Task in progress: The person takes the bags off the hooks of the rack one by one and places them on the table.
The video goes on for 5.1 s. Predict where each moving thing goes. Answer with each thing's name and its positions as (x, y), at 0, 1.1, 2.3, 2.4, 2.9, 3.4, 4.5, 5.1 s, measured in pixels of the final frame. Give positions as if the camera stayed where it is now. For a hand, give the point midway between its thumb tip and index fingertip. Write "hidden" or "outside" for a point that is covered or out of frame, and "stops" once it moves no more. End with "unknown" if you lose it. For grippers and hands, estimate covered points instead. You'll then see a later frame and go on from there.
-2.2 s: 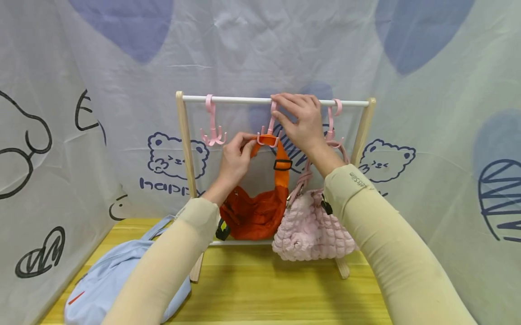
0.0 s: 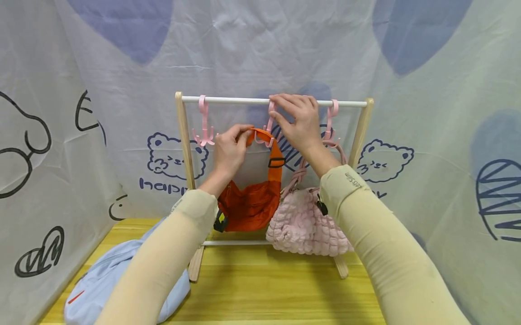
orange waist bag: (249, 205) (250, 205) (251, 207) (251, 207) (251, 209) (250, 211) (246, 231) (248, 234)
right hand: (268, 108) (267, 107) (267, 108) (267, 108) (267, 108) (267, 107) (270, 107) (283, 128)

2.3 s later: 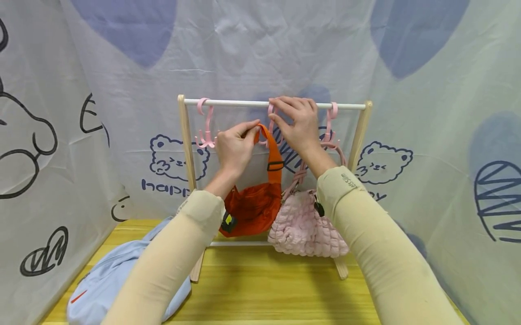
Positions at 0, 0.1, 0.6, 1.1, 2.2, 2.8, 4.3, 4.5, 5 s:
orange waist bag: (252, 208) (251, 208) (252, 210) (251, 211) (247, 230) (249, 234) (244, 248) stops
left hand: (257, 124) (257, 124) (255, 125) (251, 126) (245, 134) (247, 138) (239, 154) (242, 155) (238, 162)
right hand: (267, 110) (267, 110) (268, 110) (267, 110) (270, 110) (283, 130) (271, 219) (271, 220) (279, 219)

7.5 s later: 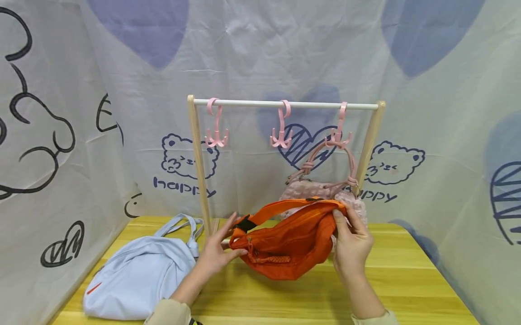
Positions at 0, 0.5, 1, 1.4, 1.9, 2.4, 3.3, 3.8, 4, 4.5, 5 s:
orange waist bag: (285, 244) (284, 247) (278, 250) (271, 255) (270, 264) (268, 269) (267, 277) (266, 277) (267, 278) (267, 278) (272, 277)
left hand: (241, 228) (241, 230) (231, 227) (226, 228) (229, 234) (229, 237) (229, 247) (229, 249) (230, 248) (229, 246) (234, 237)
right hand: (332, 203) (336, 208) (330, 217) (323, 226) (318, 239) (316, 246) (311, 252) (311, 253) (312, 252) (315, 250) (322, 237)

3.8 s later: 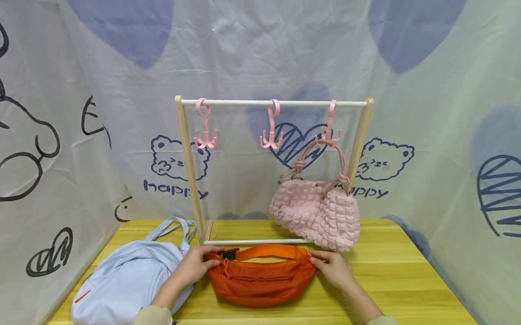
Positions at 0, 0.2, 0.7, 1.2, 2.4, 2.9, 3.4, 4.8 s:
left hand: (223, 250) (224, 249) (223, 247) (227, 238) (269, 192) (288, 171) (302, 159) (313, 146)
right hand: (305, 251) (306, 251) (309, 248) (315, 235) (353, 167) (349, 135) (335, 120) (325, 110)

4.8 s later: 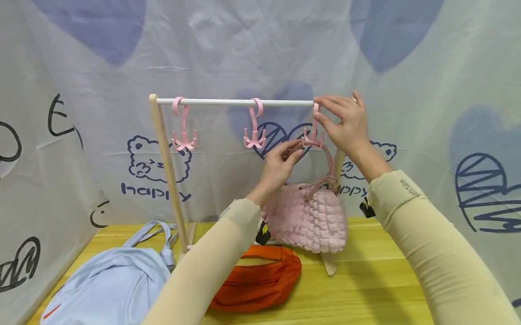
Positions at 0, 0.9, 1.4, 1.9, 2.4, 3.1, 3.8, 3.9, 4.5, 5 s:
left hand: (299, 146) (298, 144) (298, 141) (299, 138) (300, 135) (302, 133) stops

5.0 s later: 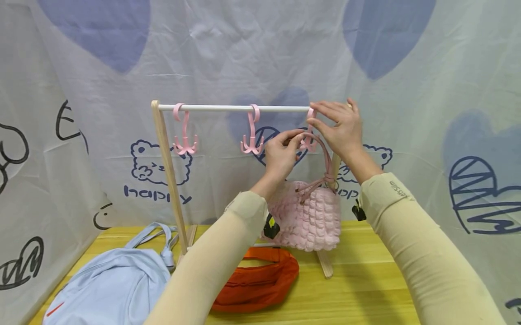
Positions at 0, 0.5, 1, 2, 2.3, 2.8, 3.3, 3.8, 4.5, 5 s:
pink quilted handbag: (302, 215) (302, 216) (302, 217) (297, 225) (294, 228) (287, 235) (282, 237) (279, 240) (275, 246) (278, 249)
left hand: (300, 134) (299, 135) (299, 135) (292, 133) (290, 135) (279, 142) (271, 147) (266, 150) (262, 153) (260, 160)
right hand: (306, 115) (306, 115) (306, 114) (308, 115) (312, 120) (320, 135) (318, 163) (306, 197) (298, 211) (303, 209)

